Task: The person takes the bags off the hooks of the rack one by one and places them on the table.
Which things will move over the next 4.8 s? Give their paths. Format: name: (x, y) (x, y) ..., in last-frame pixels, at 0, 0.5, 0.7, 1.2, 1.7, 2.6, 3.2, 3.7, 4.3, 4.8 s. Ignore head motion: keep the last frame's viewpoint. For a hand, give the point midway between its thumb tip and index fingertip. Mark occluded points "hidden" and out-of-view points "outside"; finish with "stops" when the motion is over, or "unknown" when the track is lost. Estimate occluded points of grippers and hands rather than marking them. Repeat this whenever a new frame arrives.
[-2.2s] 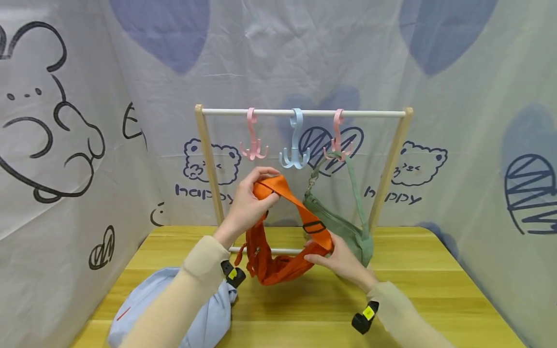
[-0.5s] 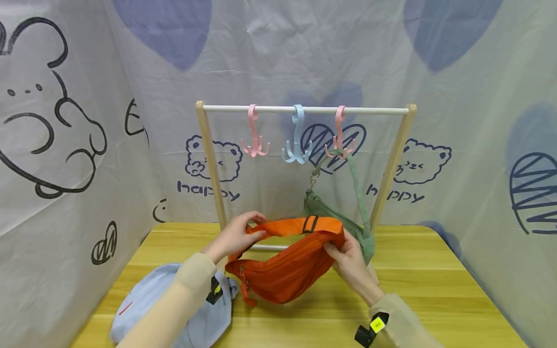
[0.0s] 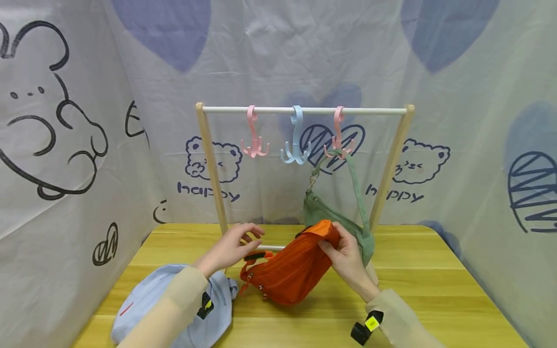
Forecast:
orange waist bag: (292, 270) (293, 266) (293, 265) (298, 266) (295, 268) (289, 287) (291, 306) (295, 314) stops
left hand: (262, 236) (262, 253) (265, 265) (268, 269) (259, 263) (251, 263) (260, 274) (264, 284) (257, 290) (250, 286)
right hand: (315, 231) (314, 228) (315, 225) (322, 225) (326, 232) (330, 247) (333, 267) (335, 281) (336, 288) (333, 290)

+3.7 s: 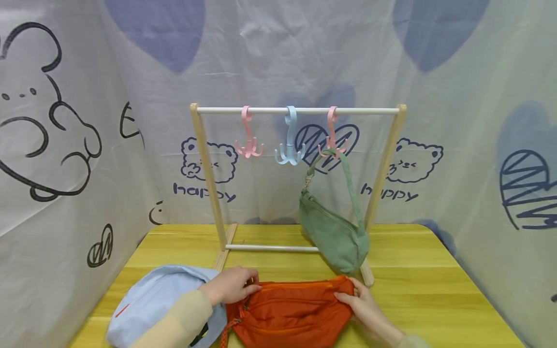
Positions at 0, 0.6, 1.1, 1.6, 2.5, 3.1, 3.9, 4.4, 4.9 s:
left hand: (260, 284) (253, 289) (246, 286) (246, 284) (251, 272) (269, 245) (292, 216) (302, 204) (307, 192)
right hand: (331, 280) (332, 287) (329, 289) (331, 289) (341, 280) (353, 257) (355, 223) (353, 198) (343, 177)

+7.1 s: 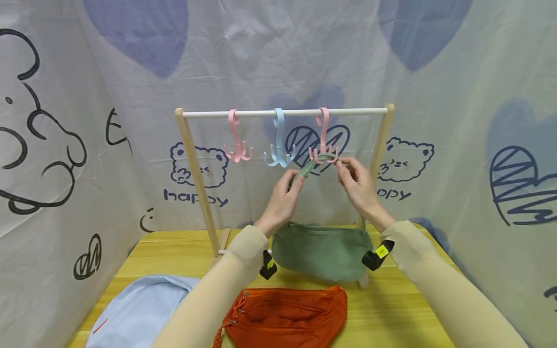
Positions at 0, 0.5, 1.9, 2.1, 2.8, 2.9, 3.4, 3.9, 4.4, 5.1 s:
green shoulder bag: (321, 251) (318, 251) (323, 243) (322, 247) (320, 258) (319, 258) (315, 259) (316, 259) (335, 251) (343, 249)
left hand: (301, 177) (298, 173) (302, 156) (304, 160) (315, 165) (316, 166) (313, 171) (304, 185) (302, 224) (296, 237)
right hand: (331, 166) (335, 173) (338, 161) (340, 169) (339, 202) (337, 209) (337, 238) (343, 238) (358, 230) (365, 227)

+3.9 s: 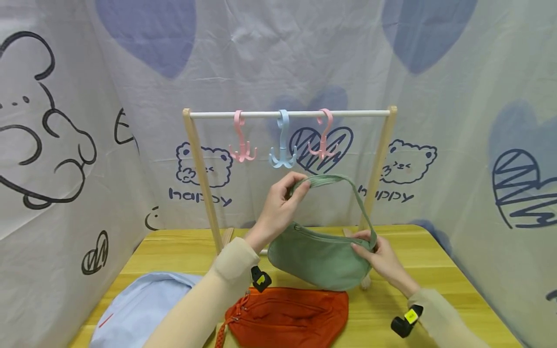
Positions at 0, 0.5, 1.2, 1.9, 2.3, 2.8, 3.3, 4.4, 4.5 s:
green shoulder bag: (319, 258) (337, 251) (345, 249) (349, 257) (353, 261) (356, 260) (380, 275) (414, 314) (415, 316)
left hand: (307, 185) (305, 223) (299, 236) (305, 220) (314, 231) (318, 227) (337, 236) (359, 275) (359, 275)
right hand: (346, 238) (360, 231) (367, 227) (371, 231) (376, 232) (394, 231) (399, 237) (422, 267) (422, 267)

